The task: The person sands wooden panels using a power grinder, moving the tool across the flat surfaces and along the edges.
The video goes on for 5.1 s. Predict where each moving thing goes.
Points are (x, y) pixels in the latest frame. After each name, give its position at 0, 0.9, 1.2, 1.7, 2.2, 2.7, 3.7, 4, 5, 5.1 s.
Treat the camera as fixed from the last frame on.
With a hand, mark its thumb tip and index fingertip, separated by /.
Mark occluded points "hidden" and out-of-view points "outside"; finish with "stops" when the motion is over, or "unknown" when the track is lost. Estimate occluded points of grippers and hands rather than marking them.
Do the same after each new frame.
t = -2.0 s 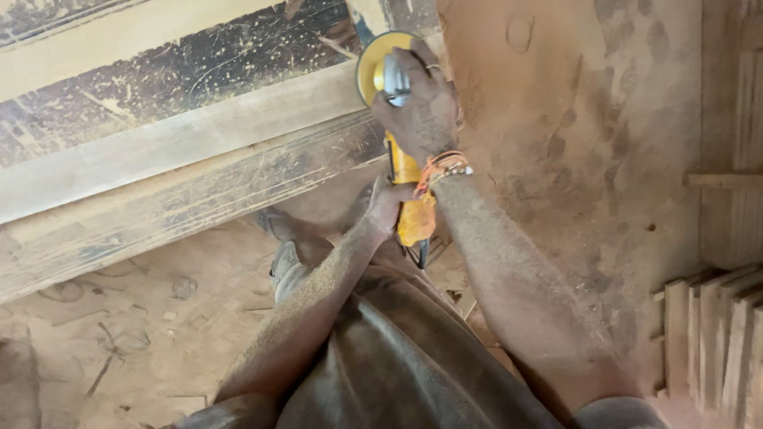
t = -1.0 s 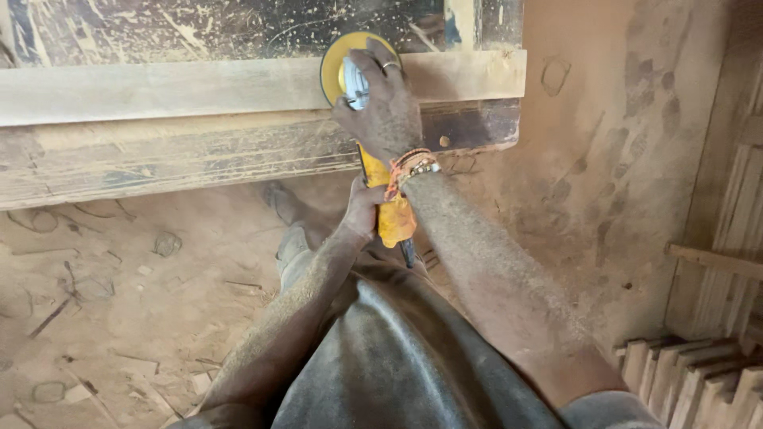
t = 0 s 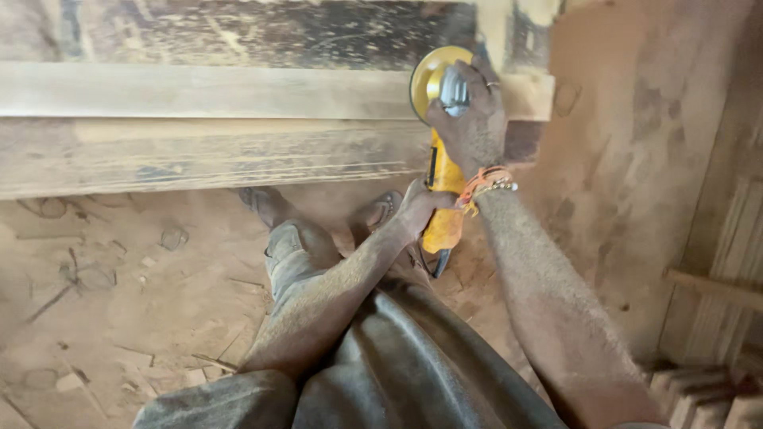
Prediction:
yellow angle grinder: (446, 161) (212, 164) (155, 183) (101, 221) (100, 210) (109, 182) (115, 142) (59, 158) outside outside
long pale wooden plank: (203, 92) (203, 92) (194, 85) (219, 84) (204, 37) (211, 54) (346, 89) stops
left hand: (458, 204)/(462, 191) (254, 197)/(255, 167) (208, 226)/(209, 196) (166, 246)/(172, 217) (162, 241)/(163, 208) (165, 216)/(168, 190) (170, 181)/(185, 158) (116, 195)/(134, 174) (27, 227)/(43, 190) (34, 226)/(48, 187)
right hand: (436, 106)/(459, 65) (151, 133)/(147, 64) (270, 137)/(257, 53) (324, 127)/(322, 63) (319, 76)/(315, 28) (210, 100)/(189, 21) (47, 97)/(11, 47) outside outside outside

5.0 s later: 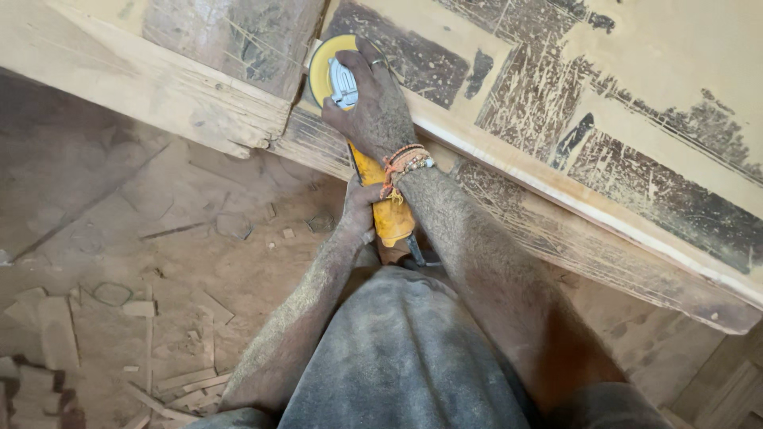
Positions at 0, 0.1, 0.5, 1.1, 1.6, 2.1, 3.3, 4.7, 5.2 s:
yellow angle grinder: (367, 155) (373, 154) (415, 156) (469, 179) (513, 193) (552, 217) (545, 213) (604, 286) (630, 314)
left hand: (387, 189)/(392, 160) (391, 191)/(396, 159) (432, 194)/(438, 176) (473, 222)/(475, 212) (506, 236)/(508, 227) (542, 255)/(544, 241) (535, 250)/(536, 240) (575, 314)/(574, 310) (605, 340)/(602, 327)
right hand: (330, 105)/(343, 55) (338, 104)/(351, 54) (392, 107)/(415, 61) (464, 134)/(492, 97) (517, 151)/(551, 121) (565, 174)/(598, 154) (557, 172)/(588, 151) (628, 255)/(668, 245) (658, 282)/(695, 279)

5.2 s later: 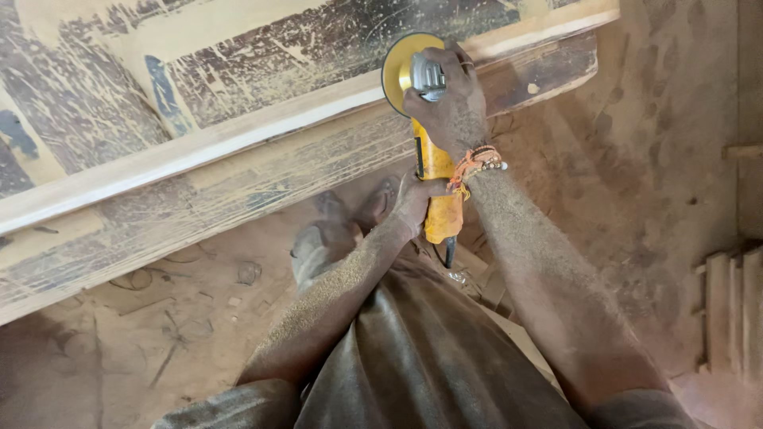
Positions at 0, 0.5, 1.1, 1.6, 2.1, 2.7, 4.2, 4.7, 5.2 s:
yellow angle grinder: (434, 145) (368, 158) (435, 141) (449, 132) (490, 119) (449, 133) (249, 185) (149, 253) (130, 290)
long pale wooden plank: (286, 117) (286, 117) (286, 117) (286, 117) (286, 117) (286, 117) (286, 117) (200, 113) (175, 111)
left hand: (450, 187)/(450, 172) (389, 195)/(394, 185) (451, 183)/(455, 168) (465, 175)/(469, 159) (506, 166)/(507, 151) (464, 177)/(470, 169) (290, 211)/(297, 193) (204, 276)/(208, 252) (183, 300)/(187, 270)
right hand: (411, 91)/(427, 51) (332, 111)/(342, 65) (409, 92)/(427, 46) (425, 79)/(442, 34) (474, 63)/(500, 19) (432, 78)/(449, 37) (194, 159)/(175, 112) (285, 114)/(282, 77) (262, 96)/(243, 52)

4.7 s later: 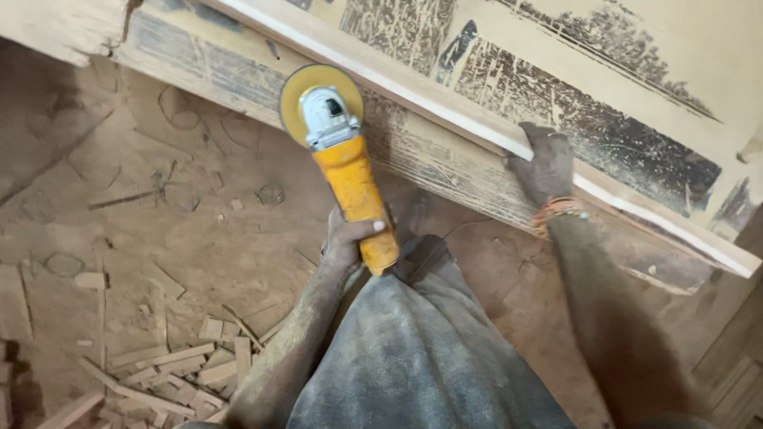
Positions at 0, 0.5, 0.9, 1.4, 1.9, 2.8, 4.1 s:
yellow angle grinder: (345, 169) (322, 187) (315, 183) (422, 170) (499, 153) (571, 136) (616, 179)
long pale wooden plank: (435, 101) (429, 89) (450, 111) (466, 113) (466, 113) (466, 113) (419, 123)
left hand: (377, 224)/(381, 206) (370, 235)/(370, 209) (365, 231)/(363, 206) (427, 235)/(424, 193) (422, 264)/(428, 210) (451, 255)/(480, 201) (246, 95)/(237, 35)
right hand: (502, 161)/(517, 135) (501, 137)/(514, 101) (525, 152)/(527, 123) (400, 211)/(406, 185) (476, 188)/(476, 164) (533, 198)/(509, 161) (569, 213)/(607, 196)

